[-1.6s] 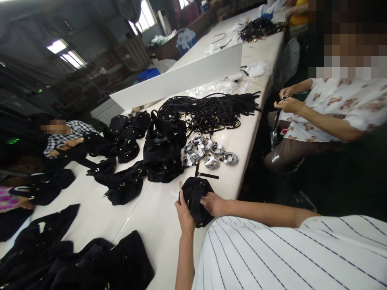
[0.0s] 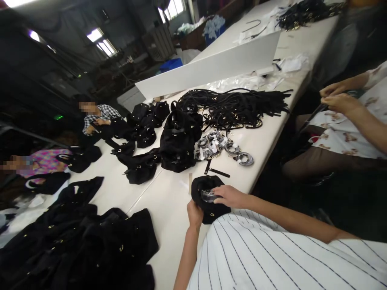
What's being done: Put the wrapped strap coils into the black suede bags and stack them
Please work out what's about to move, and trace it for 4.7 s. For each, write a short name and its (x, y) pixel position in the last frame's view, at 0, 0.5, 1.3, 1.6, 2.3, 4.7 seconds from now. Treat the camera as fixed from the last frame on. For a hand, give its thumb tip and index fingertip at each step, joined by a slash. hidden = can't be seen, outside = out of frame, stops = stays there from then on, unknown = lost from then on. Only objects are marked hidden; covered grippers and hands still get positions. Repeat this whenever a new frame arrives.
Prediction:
black suede bag: (210, 199) (210, 196) (206, 202) (206, 198) (178, 198) (180, 184)
left hand: (198, 201)/(202, 200) (204, 199)/(205, 186) (192, 198)/(192, 191) (200, 195)/(199, 189) (179, 201)/(170, 195) (174, 214)/(175, 211)

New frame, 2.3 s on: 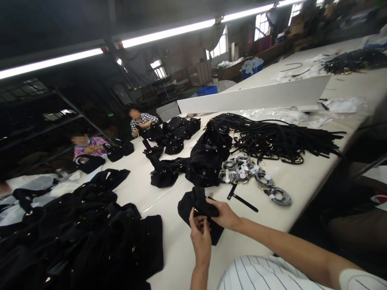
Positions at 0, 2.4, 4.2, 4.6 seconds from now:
black suede bag: (201, 214) (201, 200) stops
black suede bag: hidden (245, 239) (244, 232) (240, 231)
left hand: (205, 218)/(194, 209) (191, 231)/(190, 229) (233, 220)/(230, 215) (228, 222)/(225, 216)
right hand: (212, 214)/(202, 200) (238, 220)/(235, 219) (244, 239)/(246, 242) (255, 235)/(248, 233)

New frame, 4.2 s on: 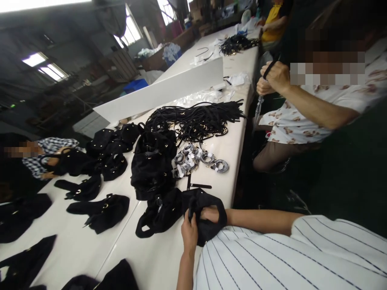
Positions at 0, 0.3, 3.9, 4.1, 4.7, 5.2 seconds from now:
black suede bag: (204, 216) (201, 218) (202, 214) (193, 221) (196, 224) (178, 225)
wrapped strap coil: hidden hidden (194, 217) (190, 224) (192, 226) hidden
left hand: (192, 214)/(190, 208) (190, 217)/(187, 212) (187, 225)/(182, 214) (181, 230)/(178, 218) (197, 255)/(180, 237) (151, 248)/(147, 239)
right hand: (205, 222)/(207, 225) (211, 213)/(206, 216) (196, 223)/(196, 230) (204, 226)/(205, 231) (213, 209)/(190, 204) (183, 220)/(182, 210)

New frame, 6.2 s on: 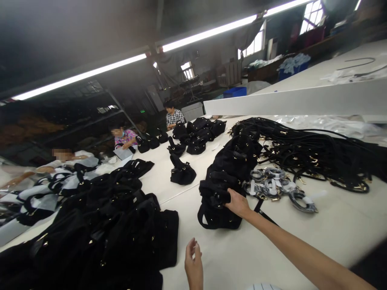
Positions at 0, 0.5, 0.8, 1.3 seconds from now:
black suede bag: (219, 197) (218, 202) (210, 193) (213, 197)
right hand: (225, 203)/(227, 195) (230, 212)/(229, 195) (218, 194)/(216, 188) (219, 201)/(222, 187)

